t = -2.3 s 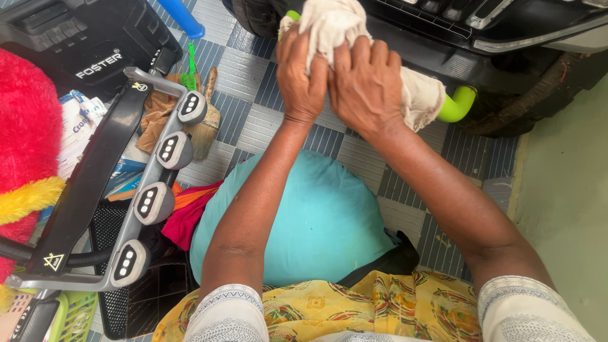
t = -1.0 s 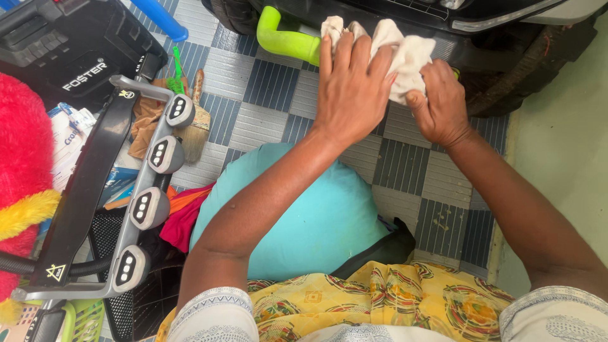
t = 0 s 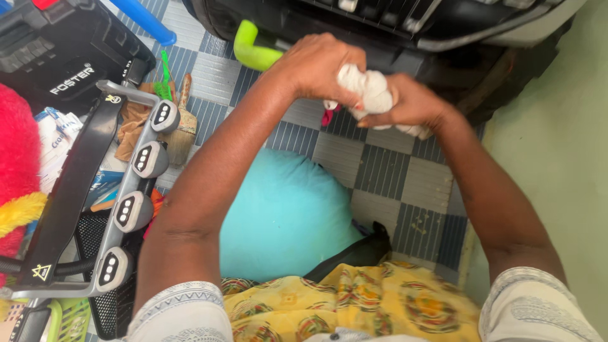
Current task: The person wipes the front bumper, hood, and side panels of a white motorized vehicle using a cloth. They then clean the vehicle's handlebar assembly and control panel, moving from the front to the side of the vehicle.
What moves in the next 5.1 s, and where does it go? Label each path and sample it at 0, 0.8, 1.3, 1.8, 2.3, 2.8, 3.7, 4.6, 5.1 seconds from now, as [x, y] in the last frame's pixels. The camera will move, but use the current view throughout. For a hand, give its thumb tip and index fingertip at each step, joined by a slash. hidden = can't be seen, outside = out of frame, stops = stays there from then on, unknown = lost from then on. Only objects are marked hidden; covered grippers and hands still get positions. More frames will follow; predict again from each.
off-white cloth with pink trim: [369, 93] outside outside outside outside outside outside outside outside
left hand: [355, 107]/[357, 75] outside outside outside outside outside outside outside outside
right hand: [363, 129]/[357, 102] outside unknown

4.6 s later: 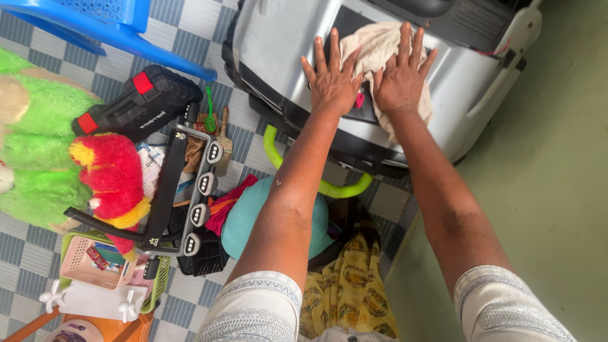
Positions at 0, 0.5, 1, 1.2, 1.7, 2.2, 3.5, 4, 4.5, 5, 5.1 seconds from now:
off-white cloth with pink trim: [375, 62] [356, 44] [373, 63] [370, 60] [348, 33] [372, 60] [372, 38] [356, 29] [376, 45] stops
left hand: [362, 76]/[358, 48] [348, 67]/[328, 47] [350, 75]/[340, 49] [352, 74]/[339, 50] [348, 66]/[326, 51] [350, 76]/[337, 50] [350, 68]/[334, 47] [350, 64]/[328, 45] [351, 69]/[337, 51] stops
right hand: [378, 70]/[395, 66] [349, 51]/[358, 39] [372, 78]/[383, 72] [371, 77]/[385, 74] [343, 33]/[349, 26] [373, 78]/[382, 68] [372, 49]/[378, 34] [349, 37]/[350, 13] [380, 59]/[389, 54] [380, 58]/[388, 43] [382, 58]/[390, 44]

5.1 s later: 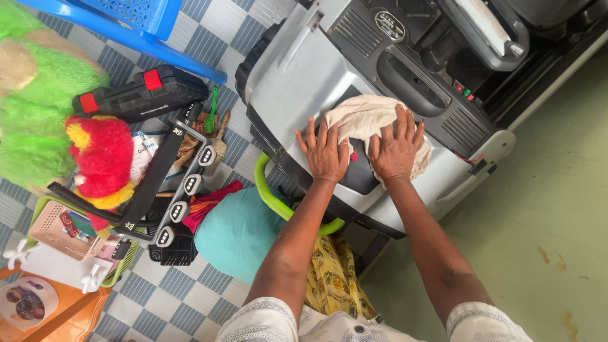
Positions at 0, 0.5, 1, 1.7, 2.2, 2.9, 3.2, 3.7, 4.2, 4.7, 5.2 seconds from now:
off-white cloth with pink trim: [371, 123] [374, 107] [377, 106] [360, 116] [366, 101] [356, 114] [352, 110] [355, 111] [355, 108] [340, 83] [342, 56]
left hand: [345, 139]/[336, 123] [348, 92]/[339, 59] [382, 69]/[385, 40] [333, 118]/[320, 94] [354, 78]/[360, 51] [320, 125]/[292, 103] [320, 101]/[277, 89] [326, 83]/[298, 51] [323, 84]/[301, 53] [318, 86]/[304, 56] [316, 73]/[295, 54]
right hand: [374, 138]/[384, 127] [372, 136]/[384, 122] [372, 134]/[384, 123] [373, 139]/[384, 129] [373, 136]/[385, 120] [373, 138]/[384, 123] [371, 137]/[382, 121] [369, 140]/[379, 122] [366, 136]/[377, 120] [329, 89]/[342, 70] [340, 59]/[354, 47]

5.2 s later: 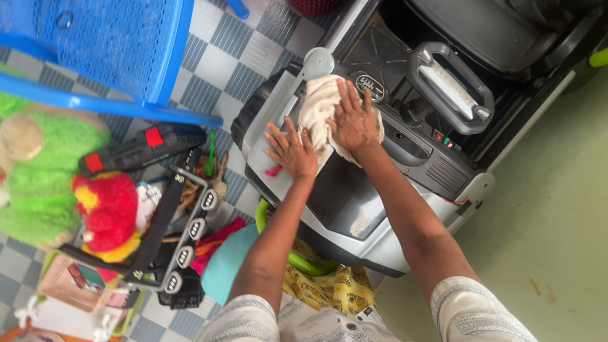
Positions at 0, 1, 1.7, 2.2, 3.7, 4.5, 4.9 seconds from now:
off-white cloth with pink trim: [330, 116] [346, 92] [338, 106] [350, 111] [447, 169] [385, 123] [348, 109]
left hand: [307, 132]/[287, 116] [342, 95]/[344, 76] [327, 114]/[329, 101] [345, 136]/[343, 116] [431, 185]/[439, 177] [366, 128]/[369, 120] [320, 120]/[326, 114]
right hand: [328, 120]/[340, 106] [347, 105]/[358, 85] [331, 129]/[341, 117] [362, 116]/[361, 109] [442, 194]/[454, 178] [372, 137]/[386, 132] [328, 132]/[340, 126]

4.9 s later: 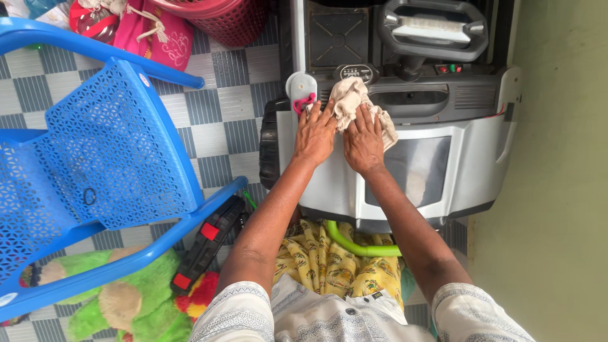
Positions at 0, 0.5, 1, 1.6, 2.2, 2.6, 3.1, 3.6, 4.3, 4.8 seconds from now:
off-white cloth with pink trim: [350, 105] [376, 135] [386, 157] [430, 117] [457, 162] [451, 175] [461, 127] [447, 151] [373, 137] [399, 144]
left hand: [333, 131]/[334, 122] [357, 161]/[361, 144] [369, 178]/[376, 163] [416, 141]/[416, 123] [452, 182]/[455, 165] [444, 189]/[450, 177] [451, 141]/[452, 129] [430, 161]/[439, 152] [347, 138]/[351, 130] [373, 152]/[390, 136]
right hand: [346, 134]/[352, 122] [375, 162]/[381, 152] [373, 180]/[387, 166] [426, 136]/[438, 131] [452, 187]/[455, 187] [444, 194]/[456, 185] [457, 145]/[461, 130] [433, 179]/[446, 173] [350, 156]/[362, 156] [385, 164]/[395, 164]

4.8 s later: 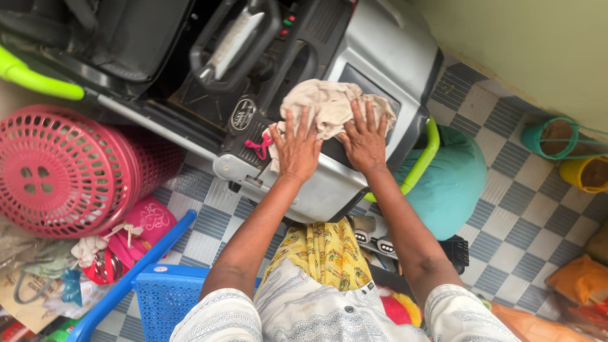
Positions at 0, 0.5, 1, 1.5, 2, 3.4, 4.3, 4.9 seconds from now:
off-white cloth with pink trim: [329, 112] [361, 141] [391, 86] [393, 80] [362, 67] [335, 183] [293, 162] [323, 181]
left hand: [320, 141]/[316, 117] [361, 163]/[360, 150] [391, 104]/[392, 80] [395, 87]/[392, 61] [343, 80]/[348, 54] [315, 195]/[328, 184] [280, 174]/[284, 167] [309, 205]/[311, 187]
right hand: [339, 134]/[346, 123] [362, 171]/[370, 166] [394, 115]/[404, 101] [390, 103]/[399, 96] [353, 86]/[365, 82] [328, 201]/[341, 197] [282, 184]/[295, 168] [317, 200]/[328, 191]

